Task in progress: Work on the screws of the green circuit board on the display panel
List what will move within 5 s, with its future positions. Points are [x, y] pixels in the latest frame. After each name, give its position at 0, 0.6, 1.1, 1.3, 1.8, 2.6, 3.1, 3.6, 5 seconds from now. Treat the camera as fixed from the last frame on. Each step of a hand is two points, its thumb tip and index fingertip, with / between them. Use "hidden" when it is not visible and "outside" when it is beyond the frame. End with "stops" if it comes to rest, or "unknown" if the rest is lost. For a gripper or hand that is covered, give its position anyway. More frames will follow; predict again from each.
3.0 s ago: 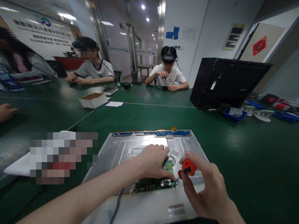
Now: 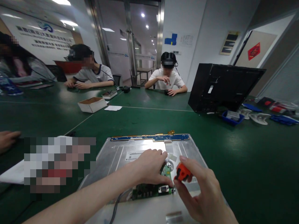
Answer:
orange and black screwdriver: [182, 174] [184, 174] [183, 174] [183, 172] [183, 172] [182, 170] [182, 170] [186, 174] [189, 176]

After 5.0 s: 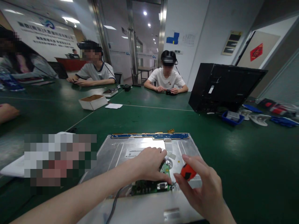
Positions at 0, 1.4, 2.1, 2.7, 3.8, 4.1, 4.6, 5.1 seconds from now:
orange and black screwdriver: [187, 173] [186, 174] [189, 176] [186, 174] [185, 172] [185, 169] [185, 172] [179, 165]
right hand: [180, 173]/[181, 160] [180, 172]/[178, 160] [182, 175]/[183, 166] [185, 174]/[182, 162] [180, 174]/[183, 163] [183, 170]/[182, 161] [181, 173]/[183, 162] [184, 170]/[178, 157]

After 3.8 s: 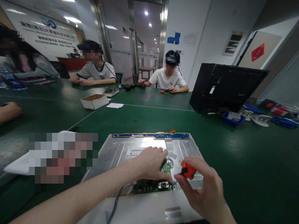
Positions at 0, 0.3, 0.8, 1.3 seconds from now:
orange and black screwdriver: [187, 171] [186, 169] [187, 171] [181, 165]
right hand: [182, 173]/[185, 163] [185, 169]/[184, 161] [182, 173]/[185, 161] [186, 169]/[180, 156]

